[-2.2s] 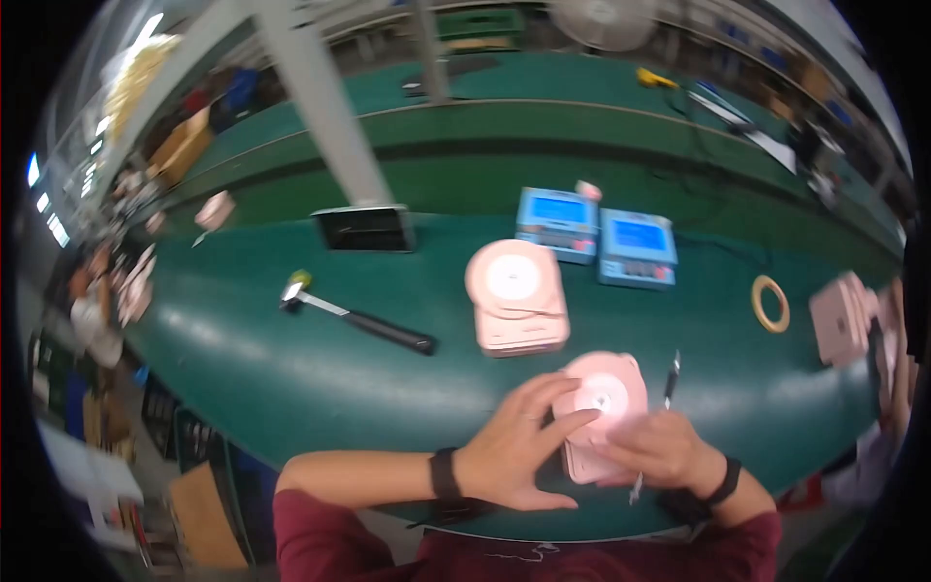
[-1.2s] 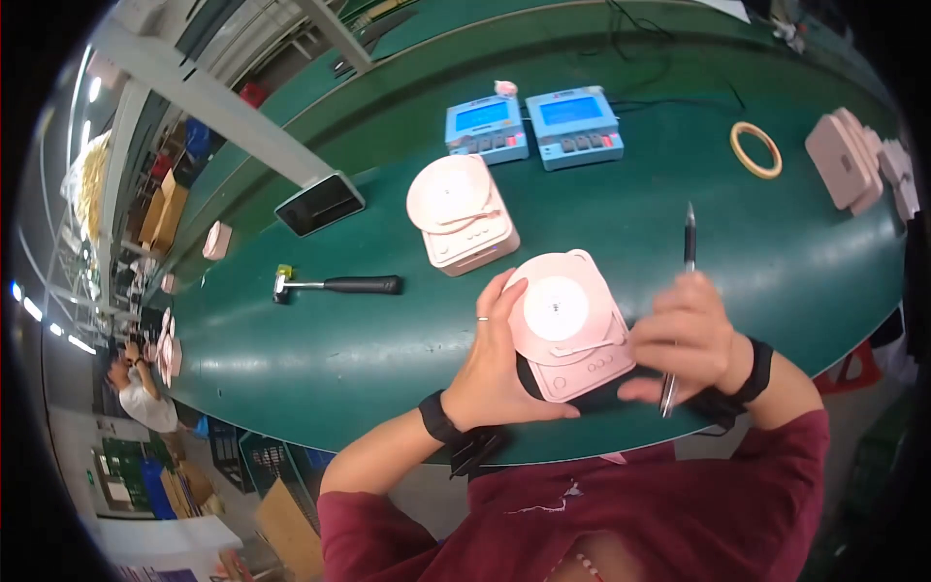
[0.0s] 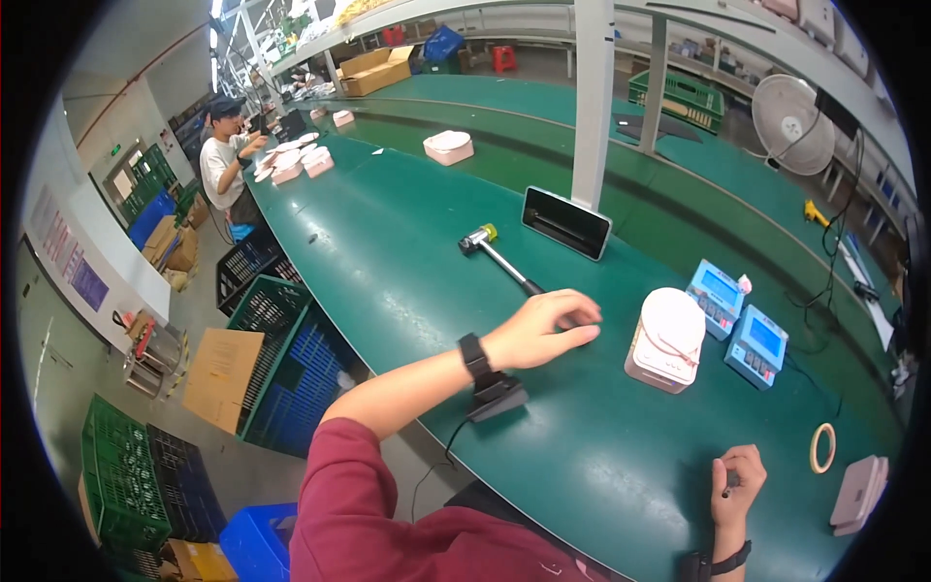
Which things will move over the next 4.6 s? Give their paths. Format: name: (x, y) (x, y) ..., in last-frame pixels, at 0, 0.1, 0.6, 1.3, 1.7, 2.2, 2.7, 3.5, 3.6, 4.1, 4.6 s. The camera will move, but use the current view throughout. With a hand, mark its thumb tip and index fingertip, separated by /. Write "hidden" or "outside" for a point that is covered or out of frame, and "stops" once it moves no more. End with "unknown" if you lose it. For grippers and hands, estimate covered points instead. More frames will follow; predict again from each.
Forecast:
black and clear pen: (729, 483) (731, 483) (730, 482) (741, 462) (742, 471) (765, 451) (763, 453) stops
pink turntable-shaped speaker: (666, 339) (666, 339) (668, 338) (675, 336) (674, 346) (670, 336) (670, 338) (697, 378) stops
left hand: (589, 334)/(590, 316) (624, 326)/(625, 311) (632, 359)/(640, 346) (624, 347)/(632, 338) (637, 361)/(644, 351) (641, 354)/(644, 347) (638, 353)/(650, 326) (624, 381)/(654, 338) (622, 381)/(651, 346) (621, 377)/(639, 358) (630, 381)/(645, 361)
right hand: (720, 462)/(724, 474) (723, 462)/(727, 472) (779, 483)/(749, 466) (732, 458)/(738, 459) (745, 464)/(745, 469) (772, 447)/(769, 444) (769, 448)/(766, 446) (757, 450)/(754, 449) (756, 450)/(754, 449) (758, 447)/(753, 446) (766, 450)/(761, 447)

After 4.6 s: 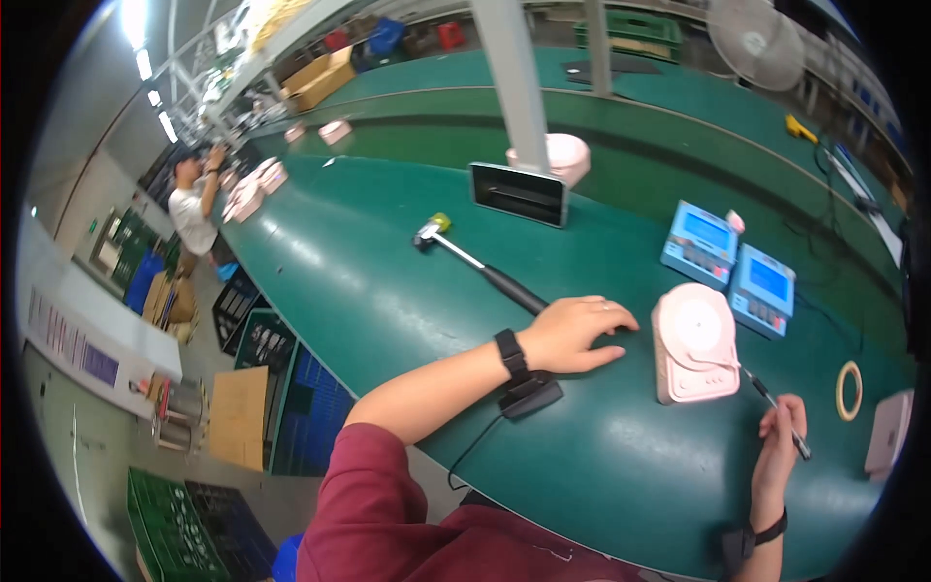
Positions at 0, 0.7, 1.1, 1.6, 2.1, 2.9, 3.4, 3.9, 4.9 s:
black and clear pen: (777, 412) (779, 399) (781, 400) (806, 391) (802, 392) (767, 390) (768, 390) (773, 403) (741, 364)
pink turntable-shaped speaker: (557, 157) (557, 157) (557, 157) (557, 157) (557, 157) (676, 189) (630, 192) (607, 308) (627, 310)
left hand: (616, 352)/(630, 327) (615, 352)/(630, 327) (612, 353)/(626, 326) (628, 350)/(638, 325) (620, 351)/(634, 327) (649, 203)/(684, 166) (624, 218)/(614, 157) (624, 312)/(605, 248) (591, 349)/(607, 270)
right hand: (782, 403)/(778, 400) (771, 410)/(779, 388) (771, 412)/(779, 391) (803, 402)/(807, 380) (803, 409)/(805, 380) (756, 411)/(764, 378) (770, 400)/(766, 383) (755, 411)/(775, 367) (691, 400)/(732, 343)

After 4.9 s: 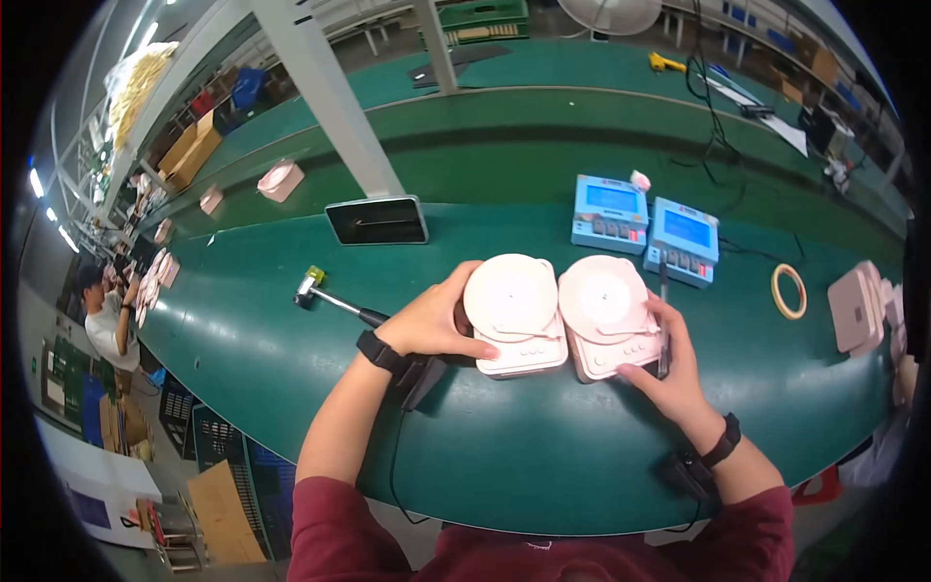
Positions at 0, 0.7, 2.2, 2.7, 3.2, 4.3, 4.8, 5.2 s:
left hand: (497, 357)/(493, 272) (503, 356)/(491, 268) (487, 366)/(492, 269) (489, 372)/(472, 295) (479, 330)/(435, 230) (479, 370)/(466, 259) (464, 338)/(453, 302) (472, 352)/(456, 339)

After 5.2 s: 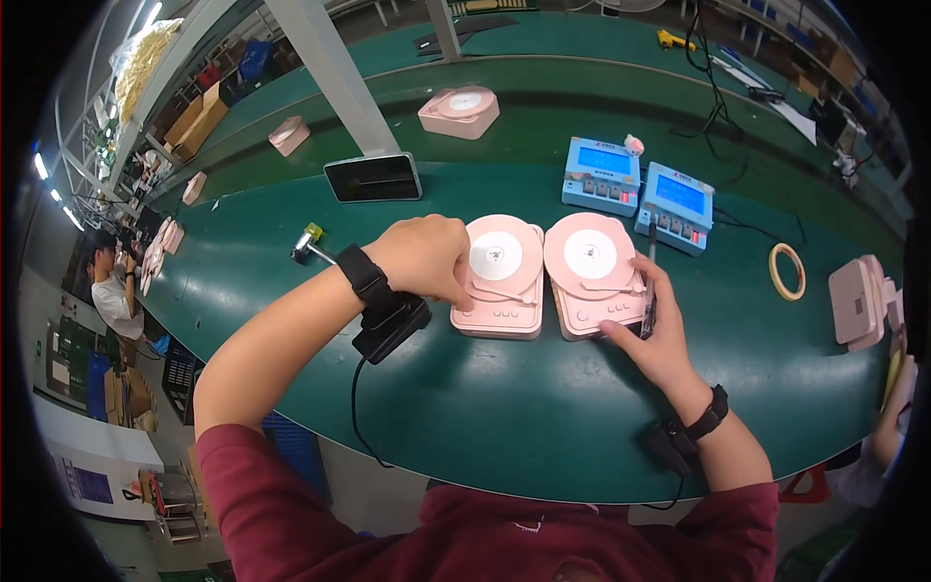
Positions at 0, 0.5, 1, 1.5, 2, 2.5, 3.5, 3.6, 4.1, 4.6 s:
black and clear pen: (650, 279) (650, 280) (661, 275) (673, 269) (685, 263) (595, 62) (634, 90) (641, 91) (666, 101) (708, 87)
pink turntable-shaped speaker: (458, 112) (458, 112) (458, 112) (458, 112) (458, 112) (458, 112) (581, 116) (590, 115) (620, 111) (545, 73)
left hand: (456, 302)/(441, 288) (463, 307)/(439, 313) (469, 304)/(443, 309) (456, 243)/(433, 241) (460, 316)/(418, 290) (474, 320)/(429, 310) (474, 319)/(434, 316) (474, 321)/(434, 317) (463, 317)/(433, 315) (476, 296)/(451, 310)

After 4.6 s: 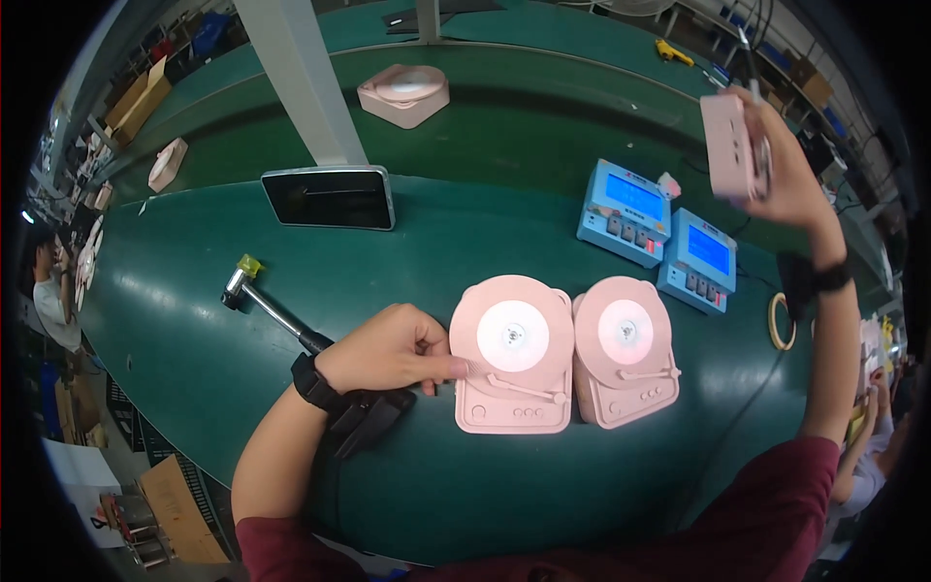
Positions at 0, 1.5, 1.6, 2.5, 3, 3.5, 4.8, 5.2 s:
black and clear pen: (761, 138) (719, 424) (719, 421) (715, 430) (752, 393) (753, 377) (682, 170) (611, 174)
pink turntable-shaped speaker: (735, 147) (721, 389) (721, 388) (704, 383) (720, 388) (714, 390) (707, 381) (707, 381)
pink turntable-shaped speaker: (404, 95) (404, 95) (404, 95) (532, 73) (363, 268) (365, 335) (399, 348) (397, 349)
blue tester box with pink figurine: (626, 212) (626, 212) (626, 212) (626, 212) (626, 212) (626, 212) (626, 212) (604, 206)
left hand: (468, 369)/(434, 382) (424, 195)/(401, 199) (432, 174)/(416, 166) (501, 104)/(555, 18) (378, 275)/(331, 183) (379, 275)/(318, 272) (372, 395)/(374, 280) (372, 397)/(374, 281)
right hand: (739, 191)/(742, 120) (706, 446)/(709, 442) (706, 446)/(709, 442) (703, 461)/(722, 465) (694, 444)/(730, 417) (693, 434)/(732, 373) (654, 201)/(658, 137) (598, 229)/(583, 156)

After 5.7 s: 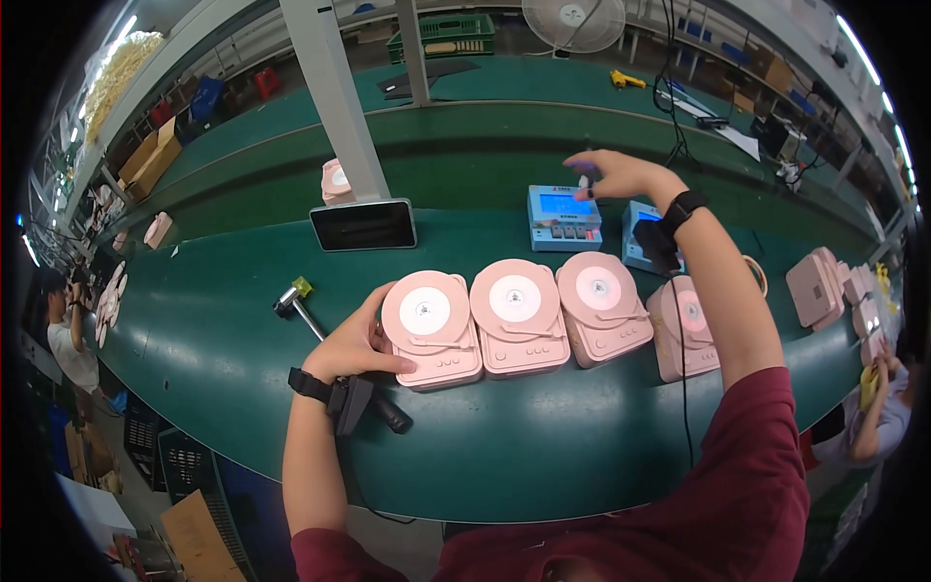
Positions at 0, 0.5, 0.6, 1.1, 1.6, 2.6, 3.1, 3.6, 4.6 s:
black and clear pen: (591, 172) (612, 185) (611, 186) (612, 186) (607, 181) (488, 137) (504, 182) (564, 422) (576, 416)
pink turntable-shaped speaker: (337, 180) (337, 180) (337, 180) (337, 180) (337, 180) (441, 180) (294, 325) (551, 450) (560, 451)
left hand: (412, 370)/(406, 286) (413, 371)/(407, 286) (413, 372)/(407, 287) (409, 360)/(403, 288) (409, 358)/(403, 288) (432, 348)/(416, 283) (428, 346)/(414, 283) (420, 344)/(408, 279) (415, 346)/(400, 281)
right hand: (583, 208)/(569, 169) (615, 202)/(604, 201) (614, 199)/(605, 201) (614, 200)/(604, 201) (603, 200)/(595, 188) (467, 174)/(491, 135) (525, 287)/(457, 203) (604, 464)/(579, 450) (583, 497)/(577, 447)

